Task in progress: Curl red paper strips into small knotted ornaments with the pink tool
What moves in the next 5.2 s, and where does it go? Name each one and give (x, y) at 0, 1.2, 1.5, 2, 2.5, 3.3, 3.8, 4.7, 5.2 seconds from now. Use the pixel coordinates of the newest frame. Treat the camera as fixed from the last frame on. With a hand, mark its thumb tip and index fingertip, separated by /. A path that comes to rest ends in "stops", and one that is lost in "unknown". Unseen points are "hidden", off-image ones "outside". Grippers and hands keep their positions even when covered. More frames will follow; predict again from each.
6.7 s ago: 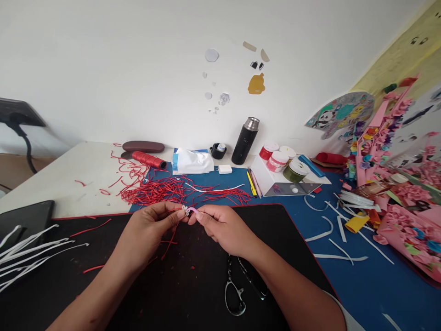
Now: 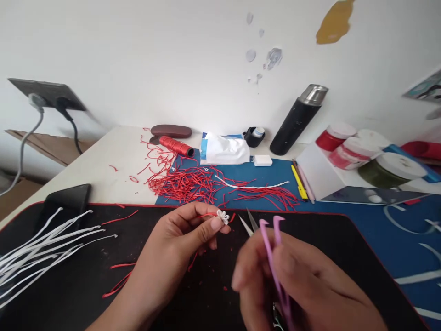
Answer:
pink tweezers: (278, 271) (254, 218) (253, 219) (251, 221) (249, 224) (235, 219) stops
white knotted ornament with red cord: (223, 217) (230, 221) (231, 221) (231, 225) (231, 224) (218, 212) stops
left hand: (228, 217)/(222, 219) (242, 225)/(228, 222) (241, 229)/(229, 223) (245, 232)/(235, 225) (246, 232)/(234, 230) (230, 213)/(220, 214) (231, 217)/(222, 216) stops
right hand: (279, 239)/(246, 280) (236, 222)/(247, 235) (237, 224)/(244, 235) (235, 225)/(239, 235) (236, 226)/(237, 235) (236, 227)/(223, 228) (237, 226)/(224, 231) (237, 226)/(229, 233) (237, 227)/(229, 234)

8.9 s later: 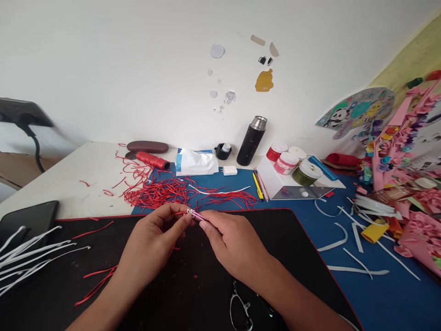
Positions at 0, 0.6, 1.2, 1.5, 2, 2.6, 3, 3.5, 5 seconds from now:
pink tweezers: (198, 216) (205, 212) (214, 212) stops
white knotted ornament with red cord: (189, 211) (189, 211) (194, 215) (197, 217) (197, 218) (197, 217) (197, 216) (197, 216) (200, 219)
left hand: (196, 212)/(191, 216) (195, 209)/(189, 214) (200, 214)/(195, 217) (203, 217)/(197, 218) (204, 218)/(200, 221) stops
right hand: (202, 222)/(199, 231) (204, 216)/(198, 222) (202, 216)/(199, 217) (201, 216)/(200, 219) (201, 218)/(203, 223) stops

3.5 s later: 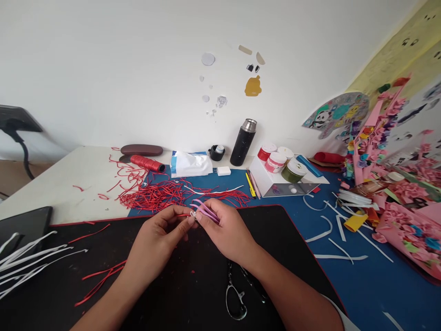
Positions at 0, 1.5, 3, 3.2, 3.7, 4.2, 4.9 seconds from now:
white knotted ornament with red cord: (193, 214) (196, 216) (196, 217) (195, 219) (191, 219) (190, 221) (184, 229)
left hand: (199, 216)/(195, 217) (200, 217)/(194, 217) (198, 214)/(192, 219) (198, 214)/(192, 218) (186, 204)/(182, 219) (180, 203)/(177, 218) (182, 202)/(178, 217)
right hand: (196, 213)/(199, 220) (197, 211)/(201, 220) (196, 212)/(201, 219) (195, 214)/(203, 222) (195, 213)/(203, 223) (194, 214)/(203, 225) (188, 223)/(201, 232)

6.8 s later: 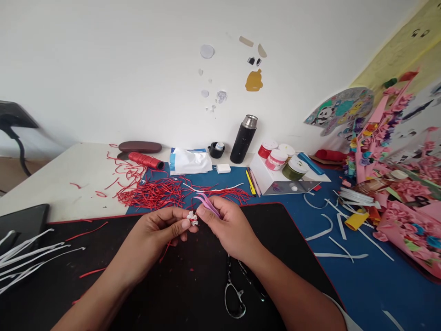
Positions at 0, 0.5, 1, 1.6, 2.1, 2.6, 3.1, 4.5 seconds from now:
white knotted ornament with red cord: (192, 218) (194, 217) (192, 216) (190, 217) (208, 220) (200, 228) (204, 230) (196, 218)
left hand: (197, 220)/(193, 223) (196, 214)/(192, 224) (194, 213)/(188, 224) (191, 212)/(185, 223) (191, 210)/(197, 210) (204, 225)/(204, 223) (206, 231)/(202, 226) (199, 219)/(192, 220)
right hand: (195, 206)/(206, 219) (202, 200)/(203, 216) (201, 199)/(205, 213) (198, 199)/(205, 213) (200, 199)/(205, 213) (193, 206)/(201, 220) (193, 206)/(202, 220) (195, 203)/(203, 215)

